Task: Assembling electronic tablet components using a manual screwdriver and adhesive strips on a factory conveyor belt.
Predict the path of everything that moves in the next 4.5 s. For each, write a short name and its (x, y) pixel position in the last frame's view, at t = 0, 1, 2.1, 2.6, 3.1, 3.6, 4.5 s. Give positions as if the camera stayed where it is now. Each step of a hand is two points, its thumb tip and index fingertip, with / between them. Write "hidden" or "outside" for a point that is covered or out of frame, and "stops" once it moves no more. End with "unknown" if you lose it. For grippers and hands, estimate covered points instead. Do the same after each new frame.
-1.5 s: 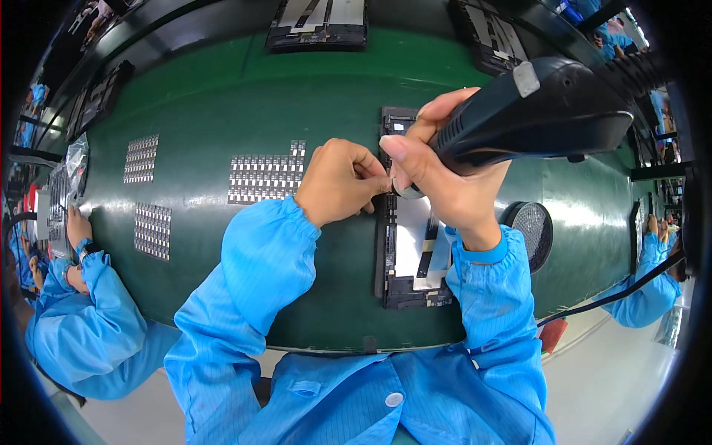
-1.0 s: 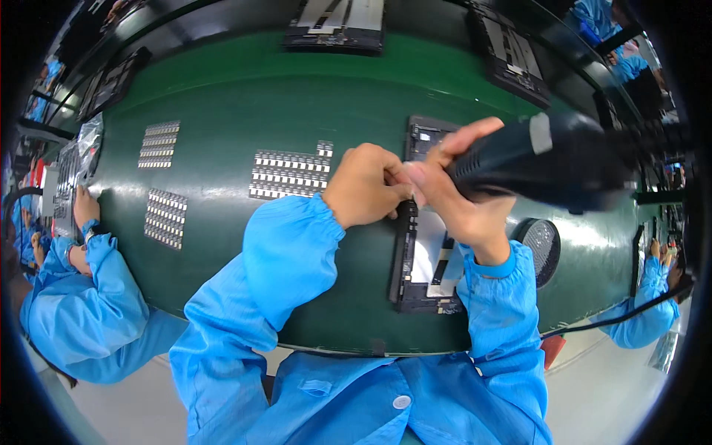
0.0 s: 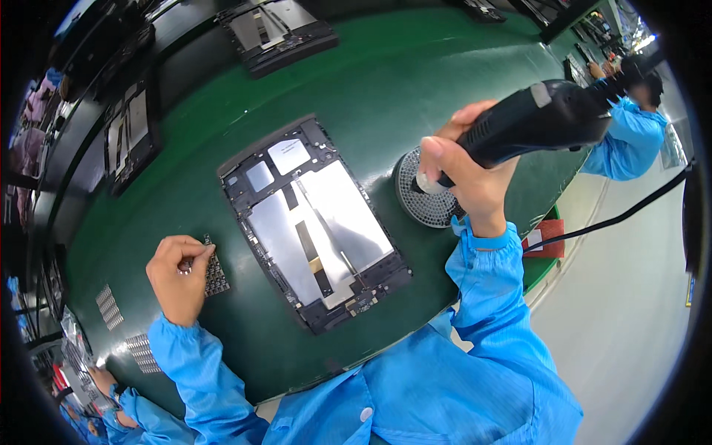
black electric screwdriver: (517, 125) (482, 106) (235, 134) (257, 125) (562, 124) (503, 107) (550, 120)
open black tablet with silver plates: (311, 222) (311, 222) (311, 222) (299, 226) (326, 94) (70, 213) (70, 213)
open black tablet with silver plates: (278, 31) (278, 31) (278, 31) (278, 31) (278, 31) (278, 31) (215, 105)
panel of small circuit boards: (209, 273) (184, 279) stops
left hand: (209, 250)/(201, 250) (258, 259)/(254, 256) (199, 249)/(201, 237) (340, 332)/(330, 304) (299, 167)/(299, 132) (257, 80)/(267, 62) (168, 177)/(162, 130)
right hand: (425, 142)/(453, 115) (362, 148)/(408, 90) (199, 206)/(200, 171) (202, 192)/(205, 155) (481, 113)/(513, 67) (416, 125)/(443, 99) (463, 123)/(494, 99)

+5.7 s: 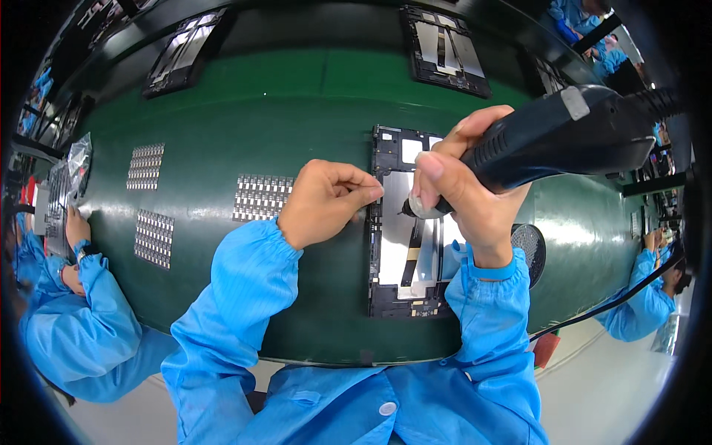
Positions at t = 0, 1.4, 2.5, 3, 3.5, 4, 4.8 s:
black electric screwdriver: (540, 139) (485, 123) (599, 237) (622, 238) (538, 127) (531, 129) (602, 241)
open black tablet with silver plates: (412, 222) (412, 222) (412, 222) (412, 222) (412, 222) (412, 222) (438, 214)
panel of small circuit boards: (265, 198) (281, 199) stops
left hand: (379, 195)/(380, 189) (290, 180)/(293, 157) (340, 215)/(346, 212) (382, 245)/(390, 236) (376, 239)/(377, 231) (376, 246)/(381, 234) (399, 311)/(413, 281)
right hand: (423, 157)/(455, 126) (364, 156)/(399, 124) (551, 217)/(572, 212) (579, 216)/(607, 201) (418, 149)/(457, 116) (406, 157)/(444, 128) (559, 297)/(565, 263)

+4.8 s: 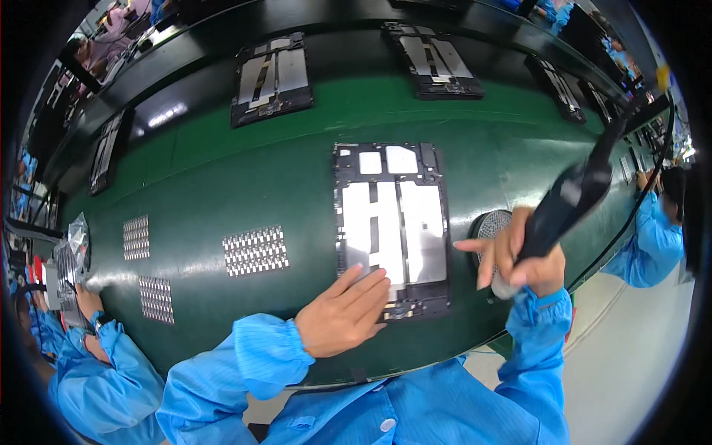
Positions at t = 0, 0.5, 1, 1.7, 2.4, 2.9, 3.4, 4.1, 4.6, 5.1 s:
black electric screwdriver: (556, 214) (585, 280) (568, 266) (559, 229) (625, 196) (604, 192) (601, 189) (597, 163) (550, 128) (548, 120)
open black tablet with silver plates: (392, 228) (360, 216) (161, 116) (137, 128) stops
open black tablet with silver plates: (434, 63) (434, 63) (434, 63) (439, 61) (476, 152) (464, 217) stops
left hand: (376, 324)/(381, 295) (306, 303)/(310, 269) (145, 174)/(139, 143) (410, 103)/(406, 89) (419, 222)/(453, 187) (455, 318)/(467, 303) (456, 287)/(474, 276) (428, 216)/(425, 212) (434, 201)/(424, 200) (434, 199)/(427, 204)
right hand: (517, 284)/(520, 247) (531, 354)/(534, 340) (505, 340)/(514, 320) (494, 276)/(504, 218) (580, 195)/(593, 171) (562, 188)/(573, 179) (560, 189)/(574, 178) (540, 175)/(558, 143) (469, 158)/(491, 127) (459, 155)/(482, 120)

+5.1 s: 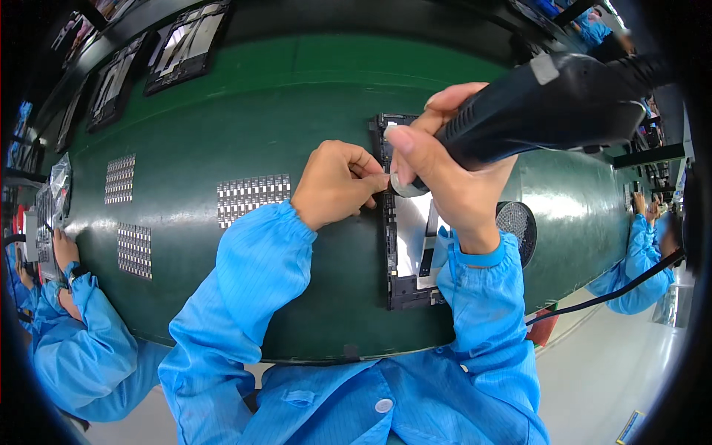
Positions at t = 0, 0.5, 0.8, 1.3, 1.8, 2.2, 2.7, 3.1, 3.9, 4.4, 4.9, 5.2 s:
black electric screwdriver: (532, 111) (516, 108) (520, 146) (630, 206) (609, 224) (601, 214) (572, 94) (520, 78) (507, 79) (639, 230) (609, 221) (605, 217)
open black tablet with silver plates: (417, 214) (417, 214) (417, 214) (417, 214) (417, 214) (417, 214) (417, 214) (417, 214) (417, 214) (391, 78) (331, 10) (331, 10)
panel of small circuit boards: (254, 199) (254, 199) (254, 199) (259, 213) (273, 205) (275, 212) stops
left hand: (385, 180)/(377, 183) (381, 178)/(375, 181) (350, 199)/(350, 185) (229, 211)/(218, 190) (287, 204)/(279, 202) (350, 228)/(351, 218) (369, 234)/(373, 221) (380, 235)/(384, 224) (396, 321)/(416, 304) (359, 150)/(372, 121) (395, 153)/(404, 137) (404, 156)/(410, 138)
right hand: (396, 134)/(435, 94) (385, 135)/(424, 105) (398, 149)/(442, 122) (568, 192)/(596, 167) (558, 201)/(573, 197) (544, 196)/(569, 192) (427, 117)/(470, 78) (397, 105)/(428, 82) (377, 122)/(409, 91) (594, 207)/(616, 195) (560, 201)/(578, 196) (557, 197)/(579, 193)

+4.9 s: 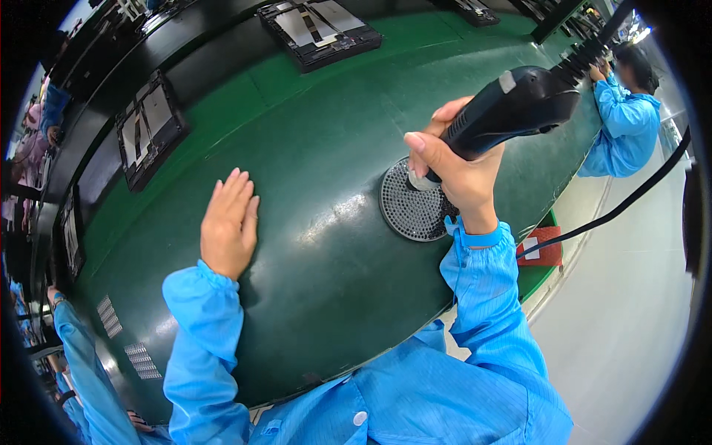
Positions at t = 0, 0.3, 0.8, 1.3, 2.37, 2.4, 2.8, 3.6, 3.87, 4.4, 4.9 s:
black electric screwdriver: (501, 113) (496, 111) (544, 136) (549, 140) (297, 90) (296, 90) (327, 83) (326, 76) (327, 80) (459, 42) (540, 85)
open black tablet with silver plates: (319, 31) (319, 31) (319, 31) (301, 21) (367, 188) stops
panel of small circuit boards: (208, 290) (208, 290) (208, 290) (208, 290) (208, 290) (208, 290) (208, 290) (208, 290) (208, 290) (278, 248) (269, 261)
left hand: (252, 199)/(250, 182) (260, 197)/(255, 179) (311, 118)/(313, 91) (278, 59)/(293, 28) (247, 252)/(243, 242) (247, 254)/(244, 245) (276, 228)/(274, 225) (299, 195)/(296, 199) (297, 191)/(294, 193) (266, 253)/(247, 227) (249, 256)/(237, 242)
right hand: (412, 139)/(436, 116) (411, 136)/(436, 111) (454, 143)/(488, 117) (465, 142)/(497, 117) (230, 193)/(234, 154) (230, 193)/(235, 156) (245, 174)/(254, 129) (254, 169)/(261, 130) (256, 174)/(266, 138) (373, 102)/(378, 40) (479, 98)/(496, 85)

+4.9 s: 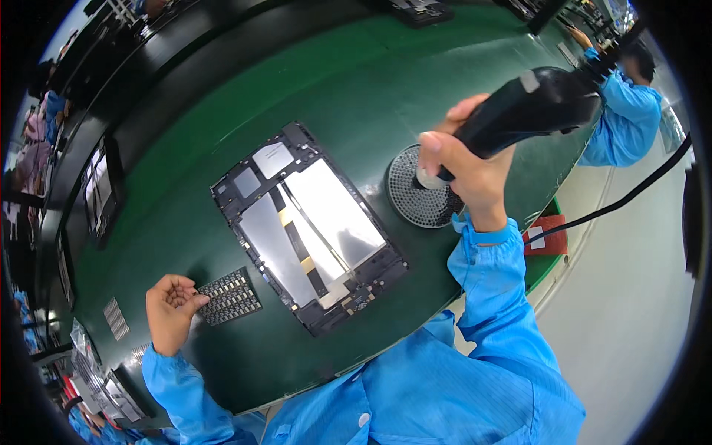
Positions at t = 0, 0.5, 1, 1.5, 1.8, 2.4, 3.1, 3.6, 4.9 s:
black electric screwdriver: (517, 113) (500, 112) (342, 117) (180, 126) (181, 129) (199, 127) (425, 163) (326, 174) (529, 92)
open black tablet with silver plates: (309, 228) (309, 228) (309, 228) (309, 228) (309, 228) (296, 236) (185, 91) stops
open black tablet with silver plates: hidden hidden (340, 2) (340, 2) (340, 2) (340, 2) (340, 2) (340, 2) (328, 210)
panel of small circuit boards: (228, 297) (226, 291) (226, 291) (212, 279) (215, 279) (208, 281) stops
left hand: (205, 299)/(192, 288) (248, 308)/(239, 305) (267, 292)/(257, 280) (192, 275)/(190, 263) (189, 277)/(183, 265) (348, 331)/(340, 310) (271, 130)/(262, 110) (290, 74)/(278, 44) (350, 312)/(340, 287)
right hand: (422, 139)/(451, 115) (405, 145)/(434, 118) (255, 204)/(268, 131) (171, 228)/(163, 190) (172, 228)/(162, 193) (177, 219)/(171, 188) (333, 234)/(340, 194) (356, 241)/(346, 196) (444, 115)/(465, 94)

